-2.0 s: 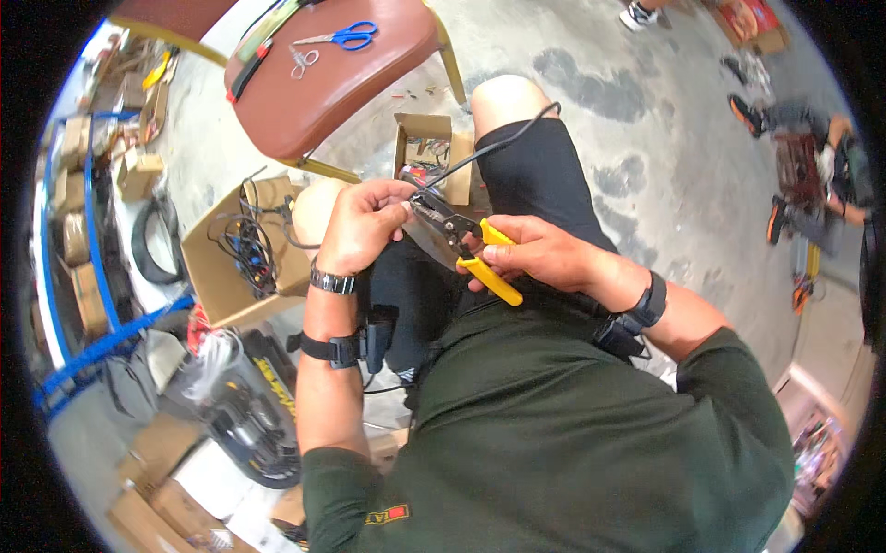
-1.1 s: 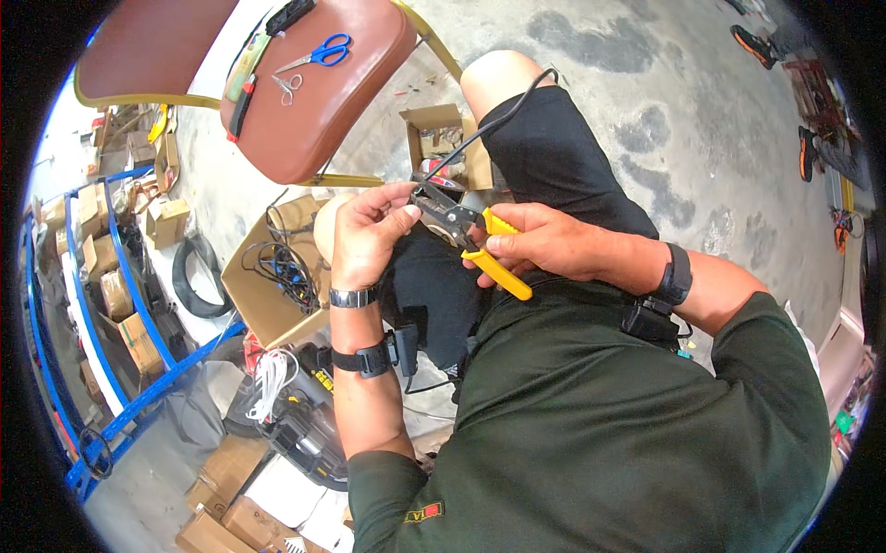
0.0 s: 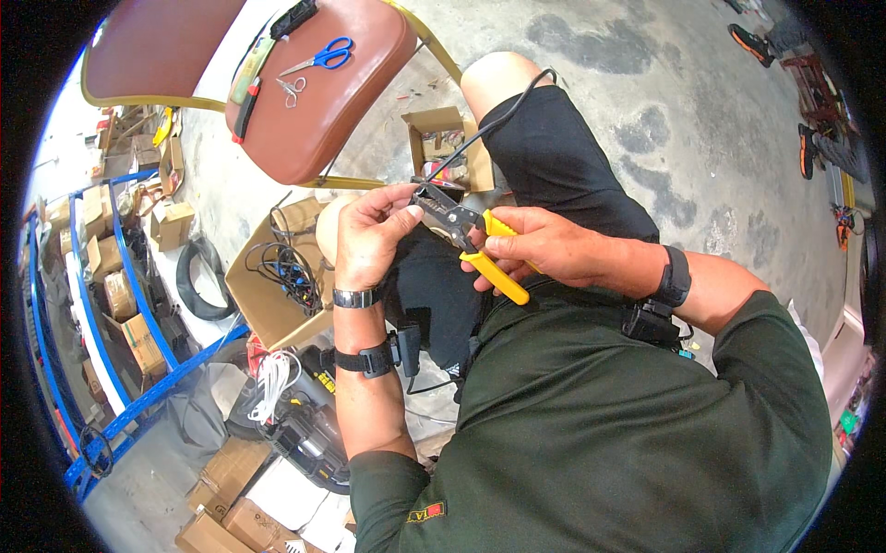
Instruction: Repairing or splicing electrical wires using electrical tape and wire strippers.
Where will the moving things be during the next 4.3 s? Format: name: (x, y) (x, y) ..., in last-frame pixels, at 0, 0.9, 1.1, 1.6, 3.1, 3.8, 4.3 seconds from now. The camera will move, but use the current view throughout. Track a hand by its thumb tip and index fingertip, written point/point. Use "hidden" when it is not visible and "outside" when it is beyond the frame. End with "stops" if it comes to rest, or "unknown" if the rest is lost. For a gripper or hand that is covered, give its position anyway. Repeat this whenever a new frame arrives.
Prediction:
yellow-handled wire stripper: (473, 236) (474, 223) (482, 201) (445, 187) (432, 171) (435, 165) (421, 93)
black electrical cable: (418, 188) (415, 178) (414, 177) (421, 168) (429, 172) (427, 170) (435, 163)
left hand: (418, 213)/(417, 187) (413, 204)/(407, 182) (411, 192)/(406, 176) (414, 185)/(416, 171) (425, 185)/(429, 172) (424, 182)/(428, 171) (429, 168)/(427, 173)
right hand: (486, 241)/(471, 245) (489, 236)/(475, 235) (515, 221)/(501, 196) (513, 171)/(504, 155) (489, 127)/(499, 124) (498, 131)/(502, 132) (466, 77)/(464, 86)

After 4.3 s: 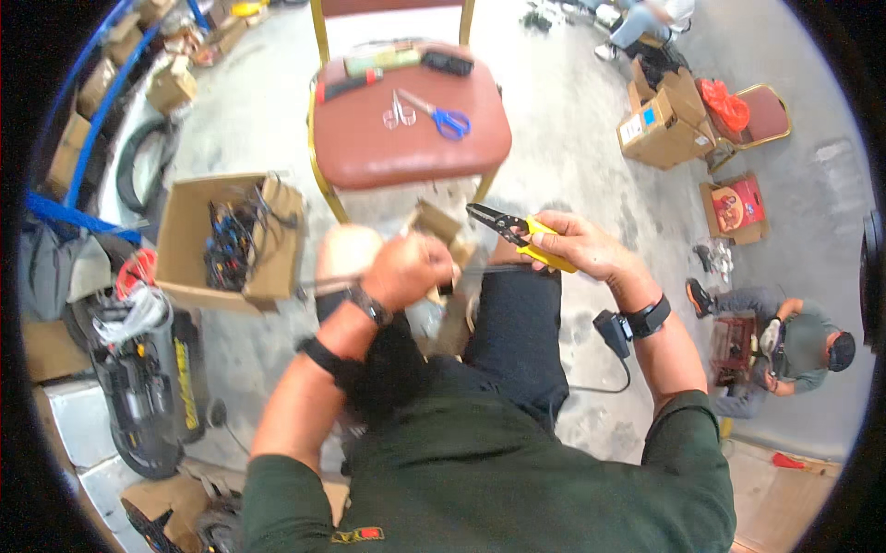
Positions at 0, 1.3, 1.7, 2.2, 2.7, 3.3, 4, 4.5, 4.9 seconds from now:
yellow-handled wire stripper: (522, 235) (482, 116) stops
black electrical cable: (457, 271) (438, 252) (431, 255) (436, 261) (433, 269) (438, 280) (433, 288) (432, 286) (439, 280)
roll of black electrical tape: (446, 286) (440, 269) (440, 303) (445, 320) (449, 321) (444, 334) (445, 330) stops
left hand: (452, 271)/(443, 272) (424, 263)/(437, 249) (418, 257)/(432, 237) (423, 260)/(432, 240) (424, 272)/(432, 258) (426, 289)/(429, 273) (432, 303)/(422, 291) (424, 293)/(424, 288) (424, 290)/(434, 281)
right hand: (533, 238)/(520, 239) (445, 282)/(442, 238) (438, 290)/(427, 258) (444, 297)/(427, 283) (432, 297)/(419, 284) (427, 316)/(420, 298) (430, 320)/(426, 304) (432, 330)/(426, 302) (440, 351)/(446, 294)

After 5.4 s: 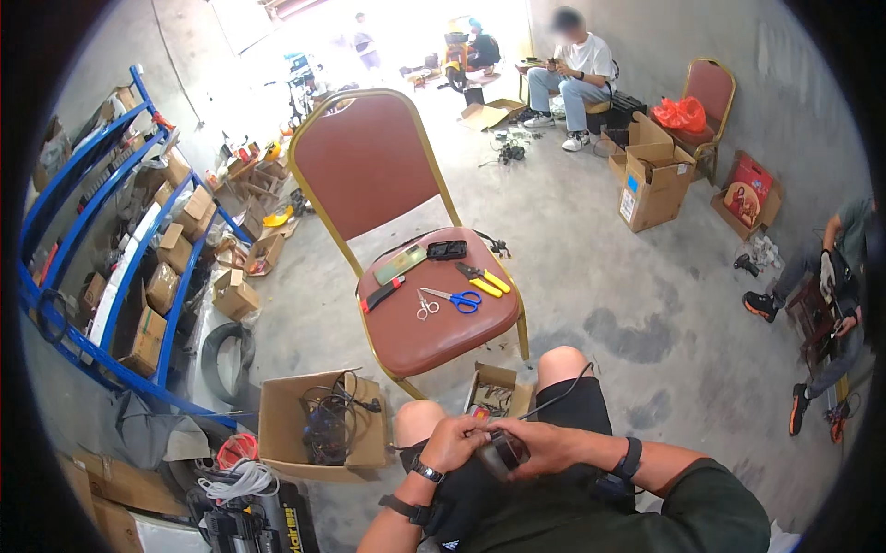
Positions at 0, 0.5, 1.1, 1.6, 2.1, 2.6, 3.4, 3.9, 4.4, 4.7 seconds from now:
black electrical cable: (490, 430) (481, 430) (484, 410) (496, 418) (488, 426) (490, 431) (485, 424) (480, 417) stops
roll of black electrical tape: (505, 451) (494, 434) (489, 398) (474, 410) (459, 407) (466, 408) (496, 442) (483, 427) (491, 429) (497, 430)
left hand: (486, 437)/(489, 429) (488, 440)/(486, 435) (484, 412)/(485, 399) (471, 408)/(471, 394) (461, 403)/(464, 403) (459, 404)/(466, 402) (474, 414)/(465, 423) (477, 421)/(474, 419) (481, 420)/(480, 421) (482, 424)/(482, 425)
right hand: (510, 479)/(491, 431) (508, 458)/(489, 419) (496, 423)/(479, 393) (503, 410)/(491, 409) (503, 425)/(500, 421) (505, 428)/(502, 422) (503, 421)/(496, 417) (508, 432)/(499, 421) (491, 420)/(480, 414) (487, 418)/(480, 416)

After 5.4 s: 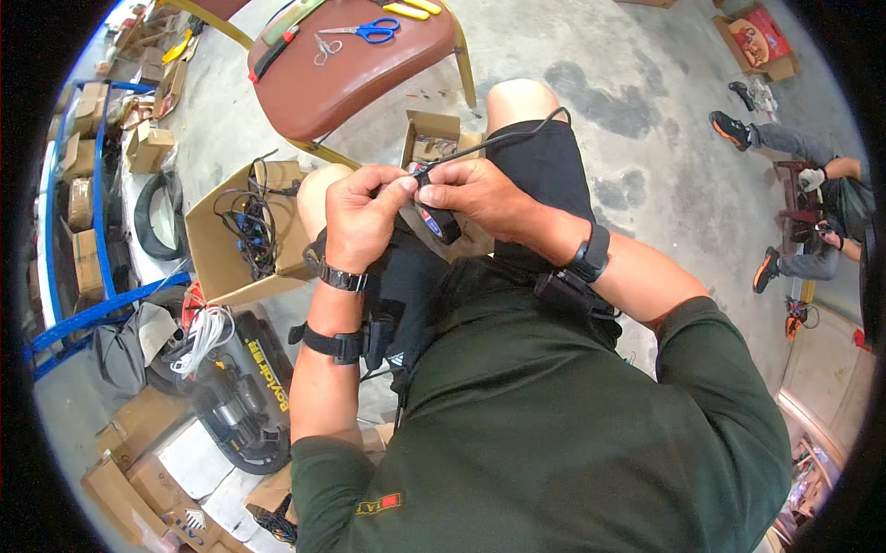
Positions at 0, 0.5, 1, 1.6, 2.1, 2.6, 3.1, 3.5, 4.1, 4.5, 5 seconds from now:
black electrical cable: (421, 173) (432, 179) (445, 203) (453, 203) (455, 208) (446, 208) (449, 192) (433, 194) (415, 195) (424, 185) (429, 194)
roll of black electrical tape: (438, 221) (453, 239) (455, 259) (474, 252) (448, 208) (430, 171) (418, 174) (407, 178) (431, 204) (424, 208) (445, 218)
left hand: (410, 183)/(410, 179) (422, 194)/(424, 187) (432, 211)/(428, 196) (446, 219)/(437, 196) (456, 221)/(443, 219) (452, 216)/(437, 211) (438, 212)/(441, 197) (432, 200)/(426, 194) (416, 197)/(413, 188) (420, 198)/(423, 184) (423, 208)/(432, 190)
right hand: (421, 196)/(415, 200) (439, 196)/(427, 206) (459, 246)/(440, 230) (482, 305)/(454, 216) (458, 252)/(454, 186) (407, 154)/(440, 179) (389, 139)/(433, 178) (386, 153)/(430, 184) (431, 187)/(431, 181) (435, 203)/(412, 174) (432, 202)/(418, 198)

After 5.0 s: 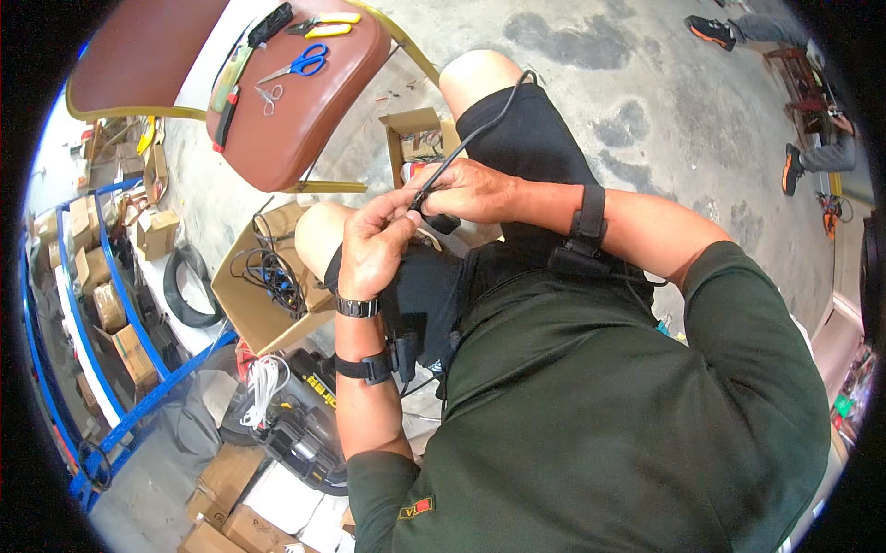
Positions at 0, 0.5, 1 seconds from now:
right hand: (421, 210)/(408, 209) (421, 207)/(415, 206) (429, 213)/(428, 211)

